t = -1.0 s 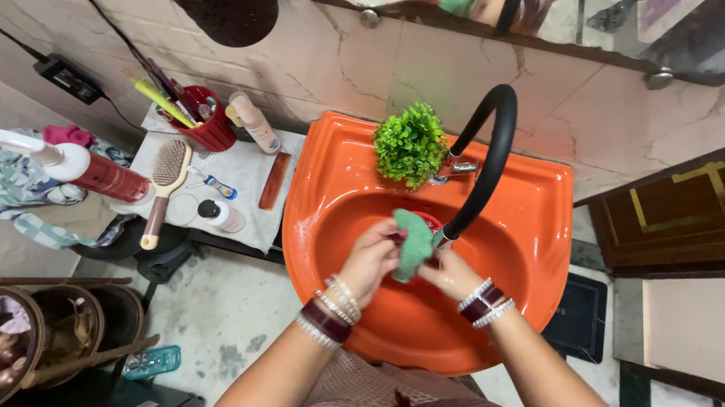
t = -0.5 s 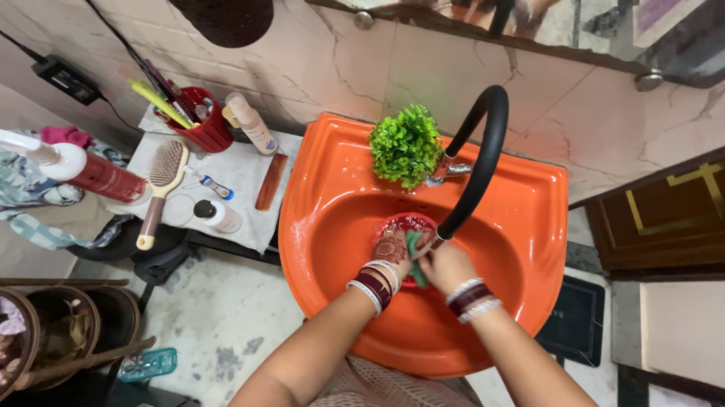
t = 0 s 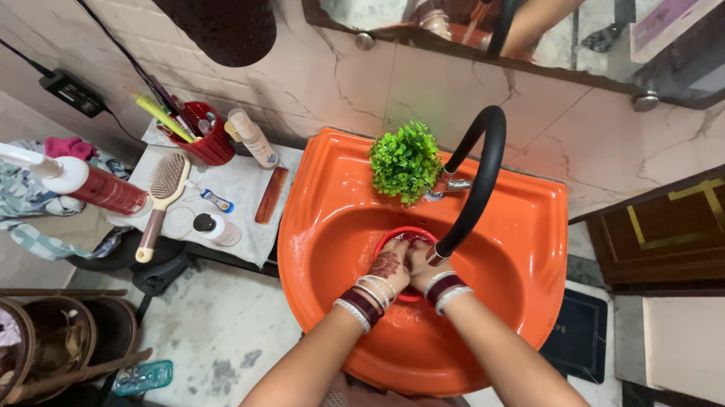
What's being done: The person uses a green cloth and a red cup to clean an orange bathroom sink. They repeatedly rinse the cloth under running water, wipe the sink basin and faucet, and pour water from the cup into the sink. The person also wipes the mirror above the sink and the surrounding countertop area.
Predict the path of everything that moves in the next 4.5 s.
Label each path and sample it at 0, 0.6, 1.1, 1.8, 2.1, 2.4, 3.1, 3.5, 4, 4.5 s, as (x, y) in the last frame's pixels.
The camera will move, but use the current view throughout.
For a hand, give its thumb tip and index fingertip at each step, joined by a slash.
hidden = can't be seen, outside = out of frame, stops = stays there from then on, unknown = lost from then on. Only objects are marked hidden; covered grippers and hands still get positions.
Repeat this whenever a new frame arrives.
green cloth: (416, 272) (413, 273) (406, 264) (488, 255) (506, 271) (514, 252) hidden hidden hidden (633, 269)
left hand: (403, 265)/(407, 246) (396, 254)/(420, 252) (383, 246)/(411, 244) (489, 272)/(486, 250) (472, 254)/(509, 259) (483, 287)/(495, 284) (430, 275)/(430, 262) (447, 287)/(454, 273) (537, 294)/(532, 257) (588, 255)/(594, 245)
right hand: (402, 265)/(405, 256) (426, 278)/(425, 266) (471, 180)/(475, 183) (501, 250)/(501, 235) (497, 255)/(490, 246) (508, 238)/(504, 230) (513, 229)/(514, 263) (513, 227)/(512, 258) (551, 255)/(542, 240) (711, 260)/(654, 241)

